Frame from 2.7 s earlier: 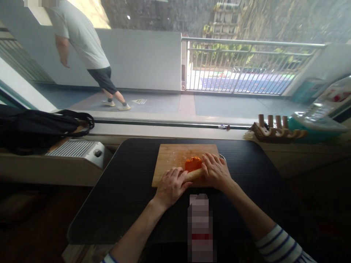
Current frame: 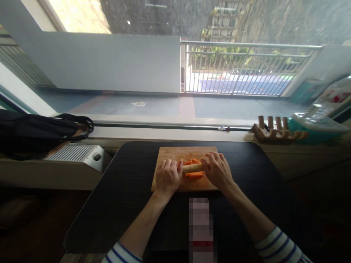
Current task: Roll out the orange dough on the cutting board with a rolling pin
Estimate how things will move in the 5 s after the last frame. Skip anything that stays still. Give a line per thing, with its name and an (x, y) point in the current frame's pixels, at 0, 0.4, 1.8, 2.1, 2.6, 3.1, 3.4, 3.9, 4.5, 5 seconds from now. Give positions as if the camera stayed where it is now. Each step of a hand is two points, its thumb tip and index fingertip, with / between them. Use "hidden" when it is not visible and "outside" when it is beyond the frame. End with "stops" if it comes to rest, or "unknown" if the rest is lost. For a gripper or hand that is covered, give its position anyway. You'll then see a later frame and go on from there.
wooden rolling pin: (192, 168) (190, 164) (192, 168) (194, 172) (196, 176) (196, 176) (195, 174) (193, 164) (189, 161) (187, 165)
left hand: (182, 163)/(177, 168) (183, 165)/(178, 170) (184, 168)/(180, 159) (188, 174)/(181, 161) (192, 182)/(183, 165) (189, 182)/(184, 170) (186, 180)/(184, 169) (186, 171)/(183, 165) (184, 170)/(179, 168) (183, 174)/(178, 175)
right hand: (203, 159)/(204, 156) (196, 153)/(195, 152) (198, 159)/(199, 150) (201, 166)/(203, 155) (207, 178)/(208, 165) (208, 179)/(207, 170) (207, 178)/(206, 170) (204, 166)/(202, 158) (198, 159)/(194, 154) (195, 159)/(190, 156)

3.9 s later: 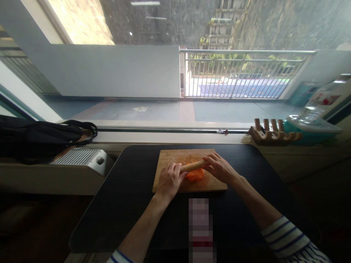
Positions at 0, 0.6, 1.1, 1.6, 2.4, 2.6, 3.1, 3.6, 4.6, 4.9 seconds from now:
left hand: (186, 172)/(183, 167) (184, 172)/(179, 170) (183, 176)/(178, 177) (186, 178)/(182, 178) (185, 178)/(182, 178) (185, 175)/(183, 173) (186, 181)/(183, 182) (182, 168)/(182, 166) (185, 175)/(182, 174) (188, 179)/(185, 180)
right hand: (203, 167)/(201, 160) (197, 161)/(193, 156) (194, 161)/(190, 158) (196, 161)/(192, 158) (197, 163)/(194, 161) (199, 160)/(197, 158) (195, 163)/(195, 164) (198, 165)/(200, 167) (200, 164)/(198, 163) (201, 164)/(202, 165)

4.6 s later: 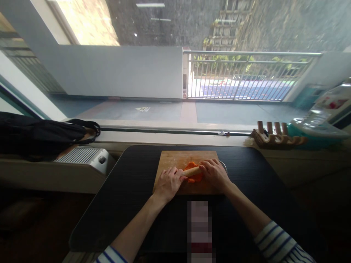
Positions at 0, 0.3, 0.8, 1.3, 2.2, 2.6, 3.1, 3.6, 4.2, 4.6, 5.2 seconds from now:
left hand: (185, 177)/(182, 176) (188, 182)/(185, 182) (189, 182)/(186, 180) (188, 180)/(186, 179) (188, 176)/(182, 179) (184, 171)/(180, 173) (188, 174)/(184, 161) (185, 158)/(182, 150) (187, 173)/(183, 162) (186, 168)/(183, 157) (193, 181)/(184, 158)
right hand: (201, 166)/(199, 165) (202, 166)/(203, 167) (205, 173)/(204, 165) (205, 167)/(205, 162) (197, 157)/(196, 156) (200, 154)/(201, 156) (205, 164)/(205, 157) (202, 156)/(201, 151) (204, 170)/(205, 162) (203, 167)/(205, 159) (204, 165)/(203, 159)

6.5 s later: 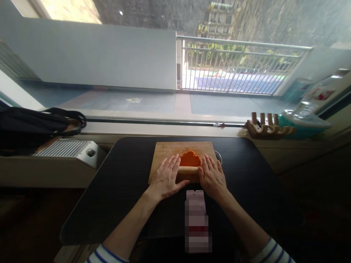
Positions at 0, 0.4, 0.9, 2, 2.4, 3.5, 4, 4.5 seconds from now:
wooden rolling pin: (188, 170) (188, 172) (190, 160) (186, 156) (189, 158) (190, 161) (183, 151) (185, 153)
left hand: (188, 181)/(182, 158) (181, 176)/(182, 162) (180, 166)/(181, 158) (186, 167)/(181, 153) (187, 171)/(184, 155) (178, 167)/(181, 159) (174, 158)/(174, 154) (175, 159)/(177, 155)
right hand: (200, 167)/(202, 157) (201, 171)/(200, 160) (203, 158)/(201, 150) (194, 149)/(190, 146) (197, 153)/(195, 145) (202, 159)/(199, 156) (191, 145)/(192, 148) (195, 153)/(194, 151)

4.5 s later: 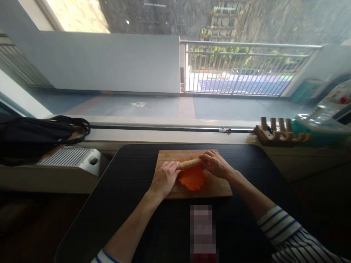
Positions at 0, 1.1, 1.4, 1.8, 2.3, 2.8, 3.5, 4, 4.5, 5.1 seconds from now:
wooden rolling pin: (190, 163) (184, 173) (183, 170) (183, 171) (183, 162) (190, 159) (194, 149) (195, 145) stops
orange dough: (192, 177) (192, 177) (192, 177) (192, 177) (192, 177) (191, 179) (194, 173) (198, 174) stops
left hand: (179, 171)/(181, 165) (180, 178)/(175, 164) (178, 173)/(173, 161) (178, 171)/(172, 161) (175, 174)/(169, 177) (185, 180)/(181, 178) (186, 167)/(186, 161) (194, 167)/(193, 160) (194, 164)/(195, 161) (193, 164)/(193, 158)
right hand: (200, 163)/(199, 161) (192, 159)/(187, 153) (192, 157)/(189, 156) (189, 163)/(190, 160) (194, 166)/(194, 163) (194, 170)/(199, 169) (198, 164)/(203, 164) (198, 162)/(201, 159) (197, 162)/(199, 157) (200, 164)/(200, 156)

